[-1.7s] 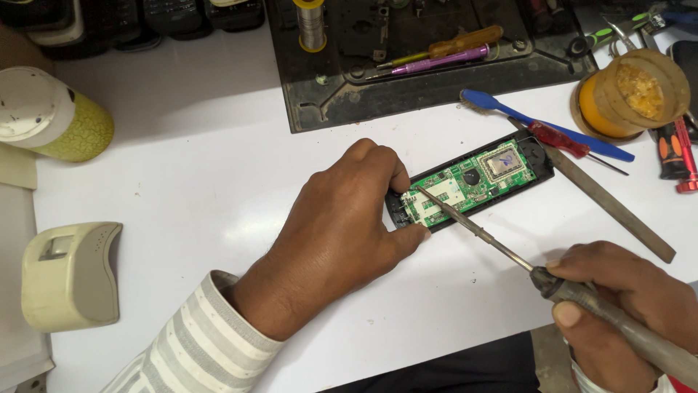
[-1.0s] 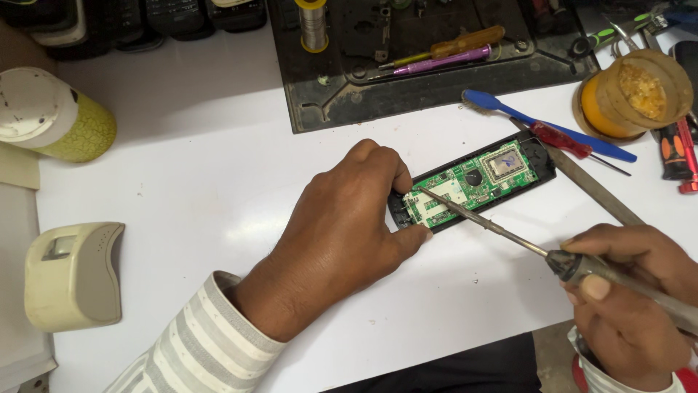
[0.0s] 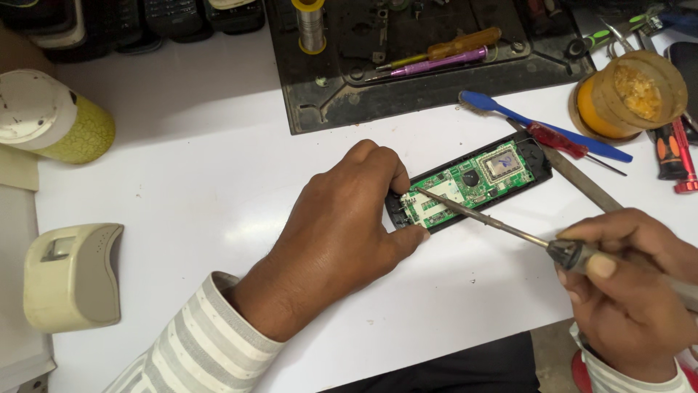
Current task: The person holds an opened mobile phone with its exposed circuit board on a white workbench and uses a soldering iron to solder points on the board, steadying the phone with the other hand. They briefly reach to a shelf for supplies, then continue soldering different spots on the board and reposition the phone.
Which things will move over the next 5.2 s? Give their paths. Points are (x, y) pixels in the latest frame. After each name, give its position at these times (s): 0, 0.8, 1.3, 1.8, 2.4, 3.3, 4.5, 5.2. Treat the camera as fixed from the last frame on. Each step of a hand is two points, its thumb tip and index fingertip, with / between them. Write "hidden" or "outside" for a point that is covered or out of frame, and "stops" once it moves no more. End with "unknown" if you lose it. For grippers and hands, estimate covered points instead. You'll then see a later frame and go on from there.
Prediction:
soldering iron with grey handle: (573, 255) (558, 295) (557, 292) (547, 291) (553, 287) (517, 302) (510, 303) (532, 286)
right hand: (596, 250)/(576, 240) (563, 296)/(572, 270) (561, 299)/(568, 270) (541, 304)/(550, 271) (537, 299)/(542, 261) (513, 306)/(529, 287) (506, 299)/(523, 289) (535, 279)/(541, 277)

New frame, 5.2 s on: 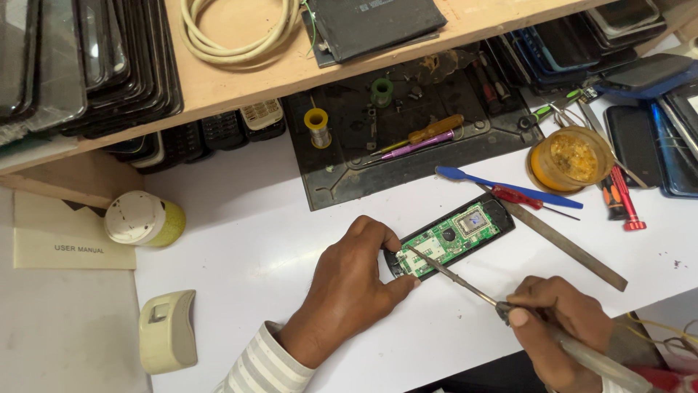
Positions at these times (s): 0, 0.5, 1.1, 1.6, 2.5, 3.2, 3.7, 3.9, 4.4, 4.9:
soldering iron with grey handle: (515, 318) (512, 322) (512, 322) (511, 324) (506, 326) (516, 315) (538, 301) (520, 311) (533, 294) (532, 277)
right hand: (516, 311)/(521, 310) (514, 318)/(519, 316) (515, 319)/(517, 312) (516, 321)/(518, 313) (504, 323)/(514, 316) (519, 309)/(524, 306) (538, 306)/(535, 283) (527, 303)/(519, 289) (538, 275)/(517, 281) (539, 256)/(516, 272)

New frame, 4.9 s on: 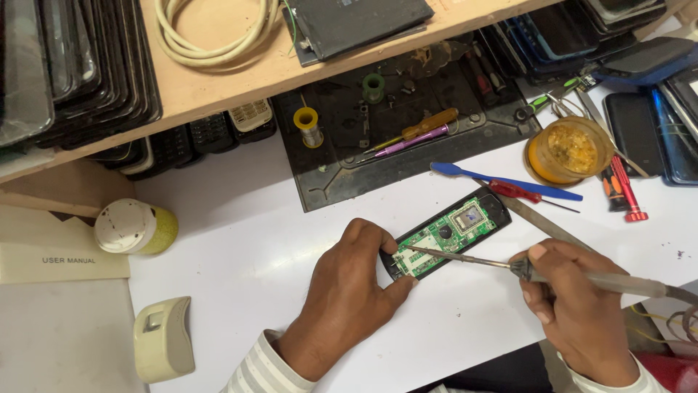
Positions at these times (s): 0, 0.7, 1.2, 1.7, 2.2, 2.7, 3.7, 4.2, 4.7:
soldering iron with grey handle: (532, 271) (521, 299) (508, 324) (506, 328) (506, 328) (505, 329) (497, 334) (504, 323) (486, 338)
right hand: (539, 249)/(516, 266) (524, 285)/(513, 286) (498, 323)/(507, 304) (494, 329)/(503, 307) (494, 328)/(503, 307) (494, 328)/(501, 309) (489, 336)/(496, 317) (495, 332)/(503, 307) (477, 349)/(487, 329)

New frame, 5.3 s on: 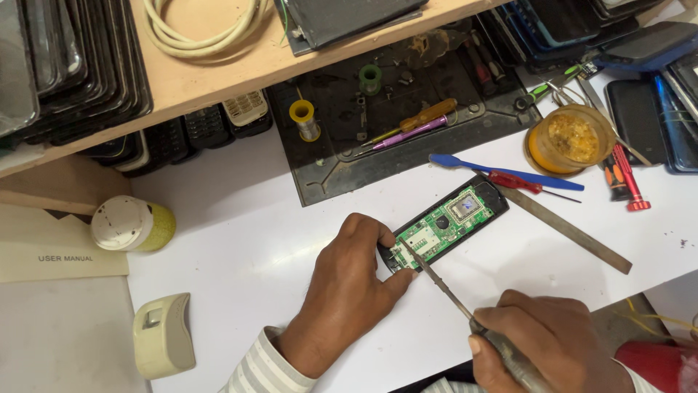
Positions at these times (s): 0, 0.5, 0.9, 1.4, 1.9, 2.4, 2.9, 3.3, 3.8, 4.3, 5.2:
soldering iron with grey handle: (483, 332) (510, 311) (496, 327) (501, 325) (499, 322) (488, 328) (483, 331) (501, 317) (487, 326) (489, 324) (497, 321)
right hand: (477, 342)/(488, 320) (505, 312)/(510, 302) (486, 333)/(494, 311) (494, 328)/(501, 313) (489, 328)/(502, 312) (482, 337)/(496, 325) (475, 344)/(490, 329) (491, 325)/(504, 310) (475, 335)/(492, 329) (480, 331)/(496, 319) (482, 327)/(496, 313)

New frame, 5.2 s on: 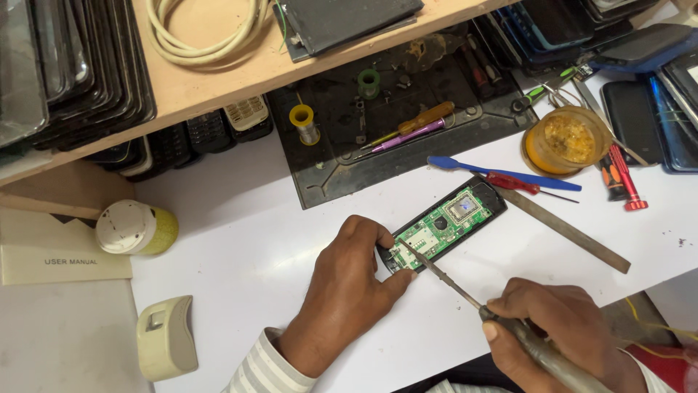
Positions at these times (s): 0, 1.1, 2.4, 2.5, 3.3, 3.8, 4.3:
soldering iron with grey handle: (497, 321) (522, 287) (491, 328) (492, 328) (483, 326) (479, 323) (478, 322)
right hand: (483, 327)/(497, 313) (517, 276)/(517, 276) (481, 339)/(493, 320) (483, 339)/(493, 321) (472, 329)/(485, 316) stops

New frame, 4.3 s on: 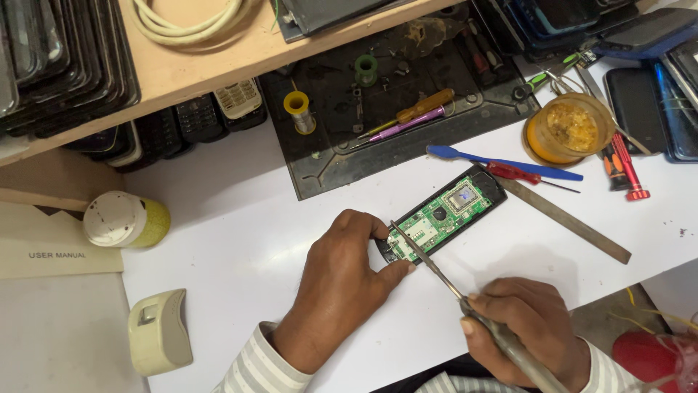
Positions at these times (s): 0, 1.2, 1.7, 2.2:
soldering iron with grey handle: (476, 313) (502, 313) stops
right hand: (467, 321)/(484, 307) (499, 313)/(507, 301) stops

